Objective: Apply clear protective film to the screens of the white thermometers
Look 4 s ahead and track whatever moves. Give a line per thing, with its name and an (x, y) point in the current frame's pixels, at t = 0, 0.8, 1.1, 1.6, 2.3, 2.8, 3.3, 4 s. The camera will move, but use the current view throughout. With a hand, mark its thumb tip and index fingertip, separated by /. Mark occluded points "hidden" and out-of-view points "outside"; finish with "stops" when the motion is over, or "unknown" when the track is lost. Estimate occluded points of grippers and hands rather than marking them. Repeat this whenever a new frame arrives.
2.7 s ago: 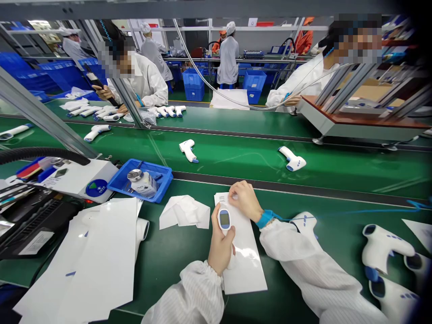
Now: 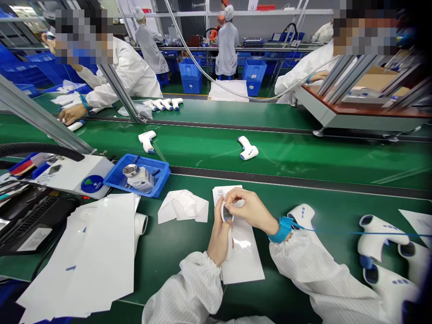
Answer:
white infrared thermometer: hidden (220, 208) (219, 210) (217, 209) (221, 214) (231, 149) (229, 141) (229, 141)
white infrared thermometer: (248, 149) (248, 149) (248, 149) (248, 149) (248, 149) (248, 149) (231, 169) (189, 218)
right hand: (230, 207)/(228, 208) (227, 209)/(233, 213) (228, 207)/(229, 205) (228, 213)/(227, 208) (230, 199)/(226, 199) (227, 161)/(234, 155) unknown

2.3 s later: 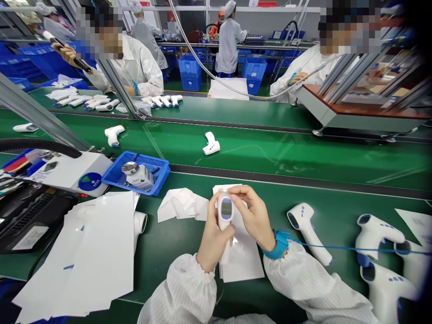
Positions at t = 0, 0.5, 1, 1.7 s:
white infrared thermometer: (225, 212) (232, 147) (230, 139) (230, 139)
white infrared thermometer: (212, 144) (212, 144) (205, 166) (190, 216)
left hand: (232, 227)/(219, 193) (220, 213)/(224, 206) (202, 208)/(206, 207) (209, 210)/(191, 191)
right hand: (231, 198)/(227, 197) (228, 159)/(234, 153) unknown

